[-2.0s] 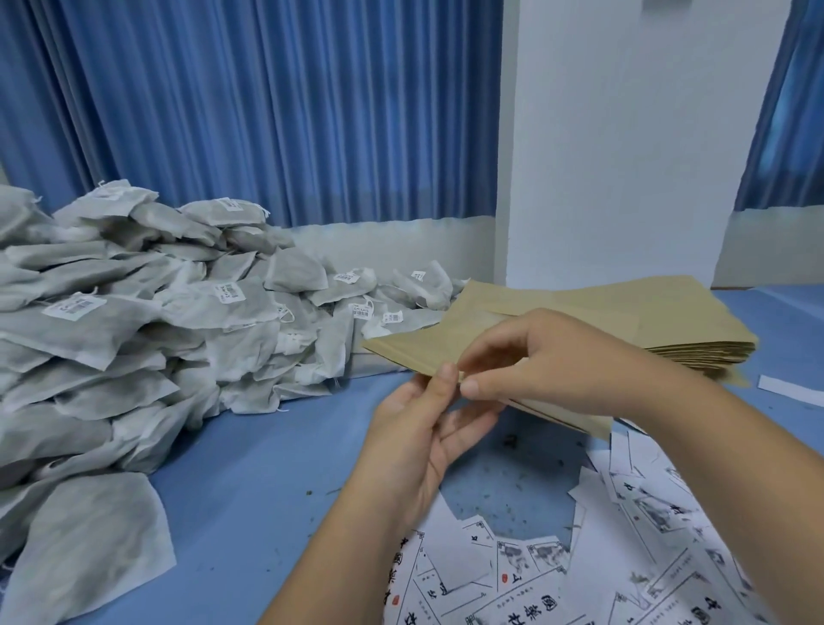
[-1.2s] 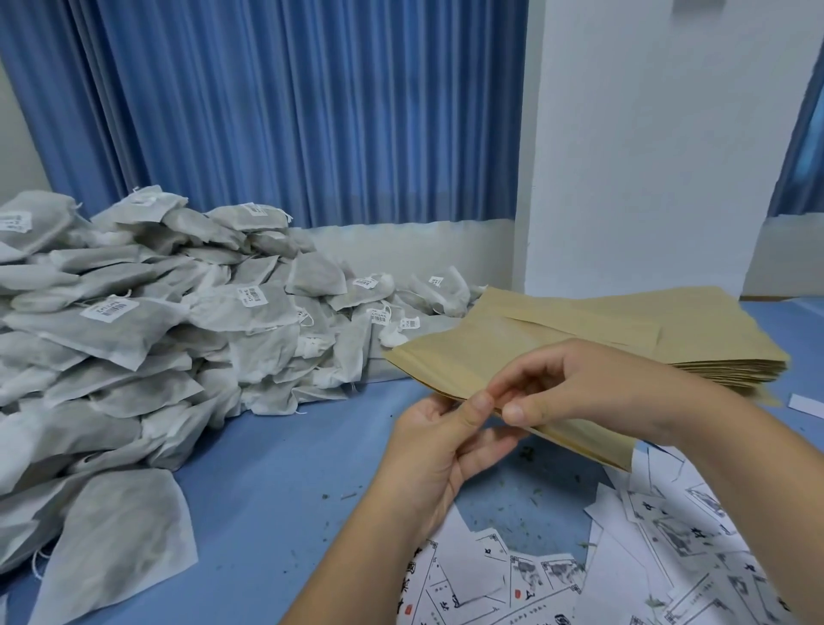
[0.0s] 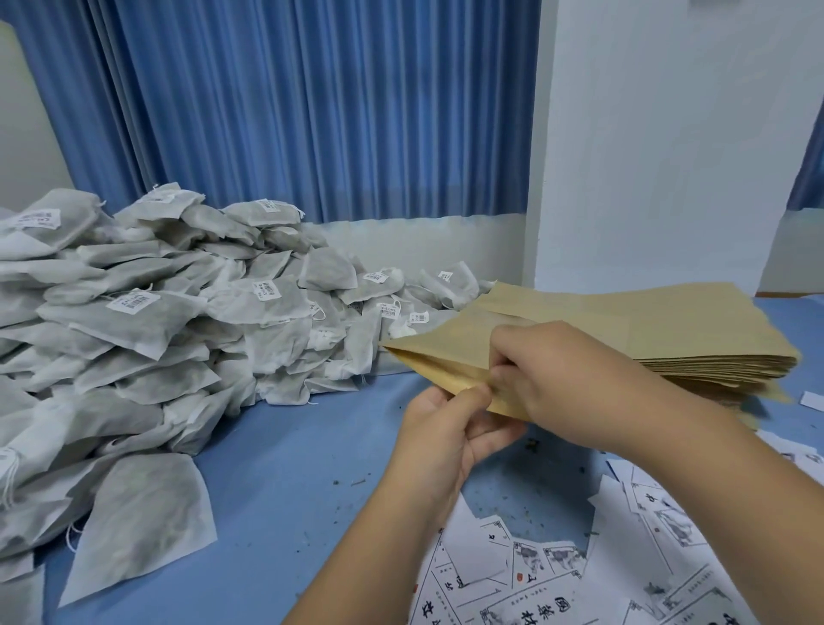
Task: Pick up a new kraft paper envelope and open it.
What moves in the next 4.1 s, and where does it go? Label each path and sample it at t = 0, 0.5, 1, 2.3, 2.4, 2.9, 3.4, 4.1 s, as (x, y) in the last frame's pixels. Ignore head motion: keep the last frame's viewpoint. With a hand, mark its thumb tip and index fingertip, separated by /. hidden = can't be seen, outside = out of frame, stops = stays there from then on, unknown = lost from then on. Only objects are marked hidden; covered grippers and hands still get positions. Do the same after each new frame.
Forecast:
kraft paper envelope: (528, 341) (518, 336) (501, 340) (514, 343) (508, 338) (558, 354) (574, 377) (521, 376)
left hand: (490, 392)/(501, 378) (479, 408)/(499, 374) (458, 410)/(476, 396) (421, 412)/(424, 412) (413, 390)/(385, 380) (448, 384)/(441, 386) (439, 394)/(431, 418) (374, 389)/(373, 395)
right hand: (486, 363)/(498, 376) (493, 358)/(501, 370) (455, 400)/(444, 388) (439, 412)/(441, 415) (442, 399)/(445, 408) (473, 376)/(487, 390) (439, 408)/(463, 416) (639, 327)/(641, 344)

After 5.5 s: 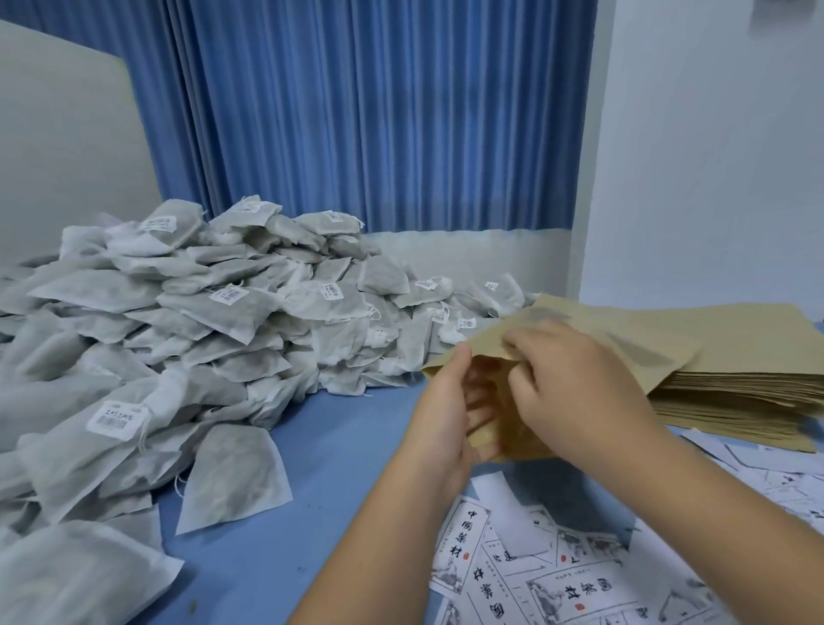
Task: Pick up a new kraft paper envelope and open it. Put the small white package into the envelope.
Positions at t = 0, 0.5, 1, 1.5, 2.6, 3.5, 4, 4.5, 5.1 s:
kraft paper envelope: (573, 354) (559, 371) (556, 366) (575, 367) (589, 372) (624, 367) (630, 367) (633, 358) (642, 358)
white sachet with barcode tag: (97, 438) (97, 438) (97, 438) (126, 413) (184, 389) (390, 457) (400, 420) (463, 359) (505, 409)
left hand: (473, 341)/(510, 367) (459, 344)/(490, 360) (301, 380)/(299, 354) (143, 398)/(149, 380) (209, 381)/(214, 365) (408, 407)/(372, 409) (396, 458)/(383, 426) (435, 408)/(451, 351) (465, 419)/(492, 378)
right hand: (519, 361)/(507, 352) (496, 333)/(481, 328) (481, 355)/(463, 354) (483, 355)/(461, 350) (490, 360)/(473, 357) (513, 354)/(485, 353) (521, 346)/(491, 341) (510, 344)/(505, 353) (499, 358)/(473, 355)

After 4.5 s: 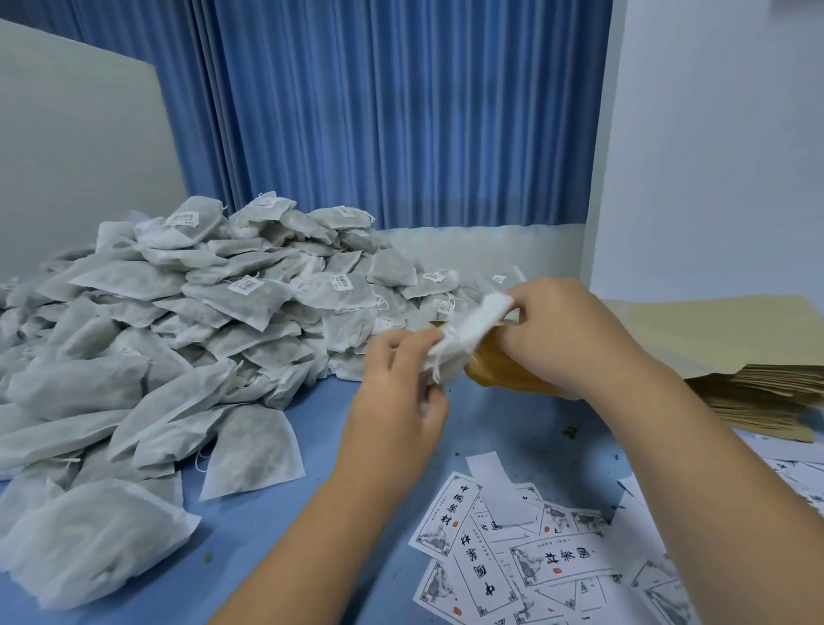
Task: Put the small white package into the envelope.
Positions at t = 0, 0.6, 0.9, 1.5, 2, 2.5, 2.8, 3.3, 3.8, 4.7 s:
kraft paper envelope: (618, 341) (627, 341) (632, 340) (612, 344) (559, 355) (545, 359) (542, 357) (559, 351) (570, 348) (567, 346)
white sachet with barcode tag: (457, 341) (498, 388) (500, 371) (473, 374) hidden hidden hidden hidden hidden hidden
plump white sachet: (93, 541) (93, 541) (93, 541) (93, 541) (93, 541) (85, 530) (230, 430) (388, 391) (459, 397) (475, 377)
left hand: (431, 387)/(444, 333) (458, 398)/(485, 360) (471, 381)/(478, 351) (440, 385)/(450, 369) (316, 421)/(333, 401) (141, 525)/(170, 502) (239, 460)/(265, 425) (386, 406)/(378, 348) (439, 384)/(463, 357) (442, 382)/(461, 363)
right hand: (502, 328)/(497, 336) (492, 341)/(468, 338) (493, 328)/(470, 330) (481, 334)/(455, 339) (457, 360)/(423, 358) (451, 374)/(417, 374) (453, 377)/(420, 382) (461, 346)/(427, 325) (469, 334)/(432, 312) (480, 327)/(445, 304)

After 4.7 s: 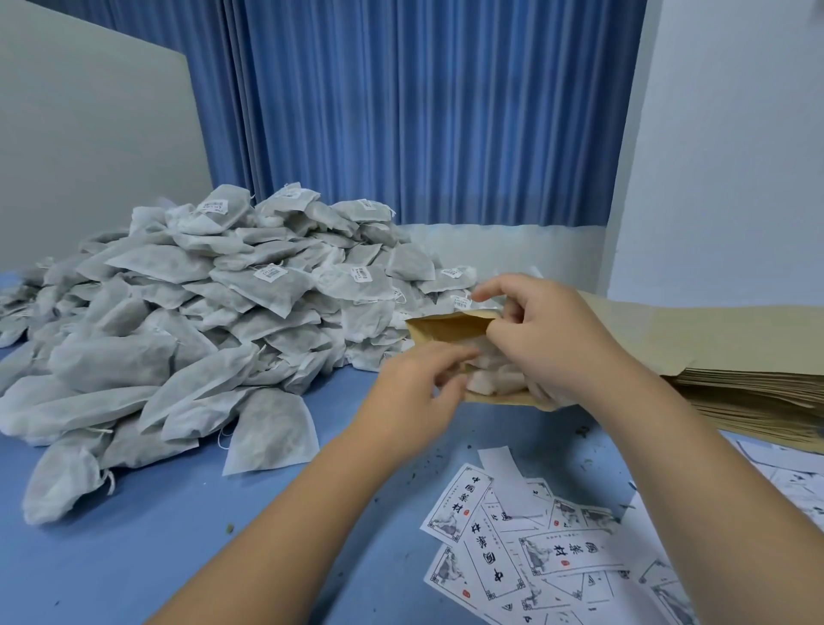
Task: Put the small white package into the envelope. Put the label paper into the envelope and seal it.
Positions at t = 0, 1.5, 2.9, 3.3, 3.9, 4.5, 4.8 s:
kraft paper envelope: (586, 345) (570, 354) (595, 344) (636, 350) (635, 335) (640, 340) (640, 353)
flat white sachet: (272, 432) (459, 357) (550, 339) (600, 345) (607, 338) (615, 330) (619, 347)
left hand: (460, 375)/(479, 357) (437, 360)/(437, 344) (518, 324)/(513, 274) (555, 307)/(576, 312) (600, 298)/(624, 296) (566, 298)/(585, 289) (568, 300)/(581, 289)
right hand: (500, 323)/(466, 299) (503, 334)/(473, 328) (586, 318)/(546, 305) (597, 307)/(590, 304) (598, 375)/(590, 365) (564, 386)/(546, 386) (491, 491)/(539, 494)

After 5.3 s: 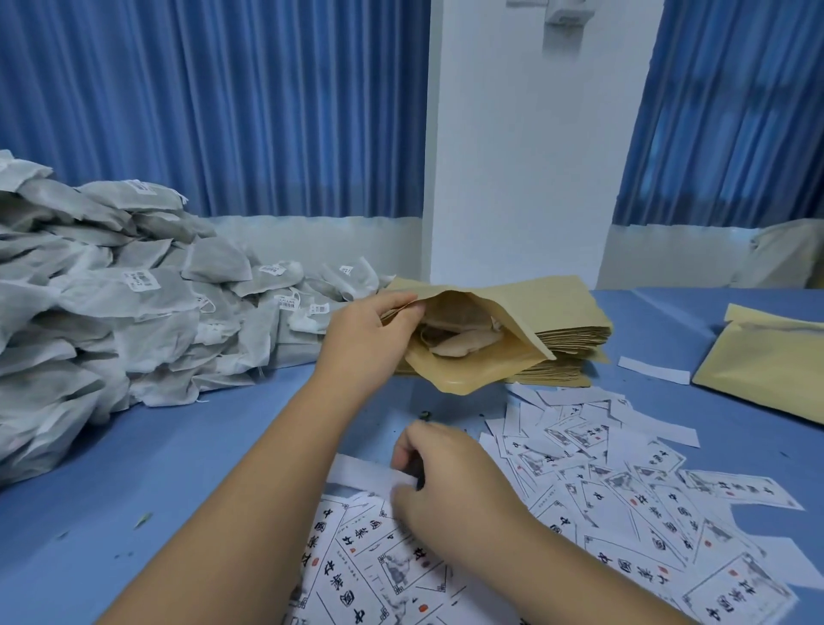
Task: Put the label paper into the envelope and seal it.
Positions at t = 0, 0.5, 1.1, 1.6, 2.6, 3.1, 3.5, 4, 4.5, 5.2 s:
kraft paper envelope: (476, 332) (455, 323) (461, 319) (458, 318) (458, 336) (319, 489) (321, 508) (312, 495) (308, 489) (323, 507)
white paper label: (367, 477) (451, 356) (457, 367) (454, 370) (448, 378) (323, 558) (309, 611) hidden hidden hidden
left hand: (416, 305)/(421, 293) (397, 350)/(416, 293) (410, 340)/(437, 305) (430, 311)/(442, 320) (357, 319)/(402, 299) (173, 579)/(247, 521) (238, 624)/(314, 506) outside/(337, 582) outside outside
right hand: (399, 475)/(398, 466) (468, 366)/(460, 359) (492, 386)/(468, 387) (466, 358)/(450, 358) (497, 452)/(501, 413) (434, 564)/(425, 583) outside outside/(386, 616) (445, 540)/(421, 548) (498, 571)/(478, 562)

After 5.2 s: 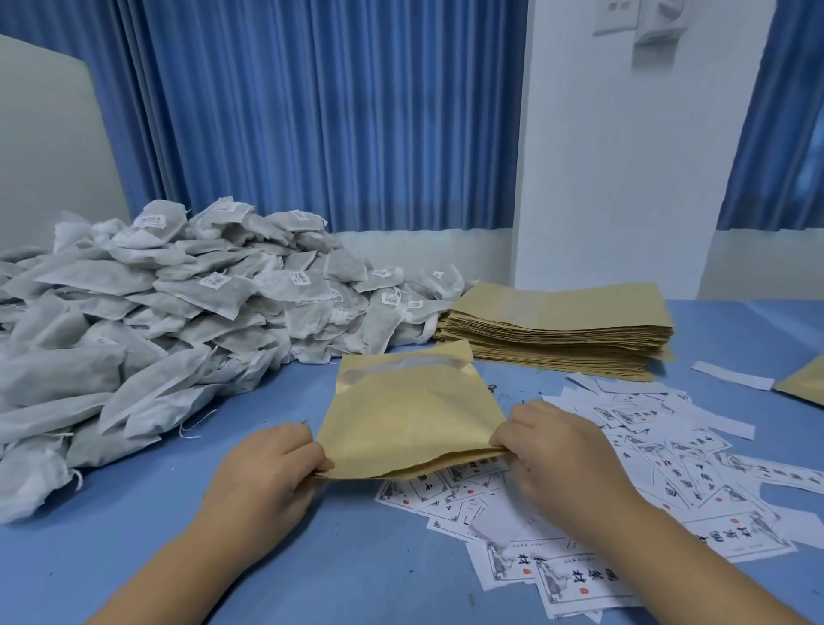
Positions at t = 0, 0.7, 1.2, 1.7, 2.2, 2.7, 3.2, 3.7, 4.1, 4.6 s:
kraft paper envelope: (409, 412) (417, 412) (427, 410) (433, 403) (440, 403) (425, 392) (472, 404) (780, 372) outside outside
left hand: (322, 467)/(316, 476) (349, 487)/(357, 476) (384, 494)/(392, 480) (422, 485)/(420, 481) (403, 458)/(408, 454) (302, 388)/(343, 403) (367, 412)/(383, 412) (651, 379)/(646, 364) outside outside
right hand: (526, 481)/(508, 464) (499, 481)/(484, 476) (499, 474)/(483, 472) (497, 470)/(488, 478) (507, 463)/(497, 457) (488, 439)/(467, 423) (545, 482)/(509, 444) outside outside outside

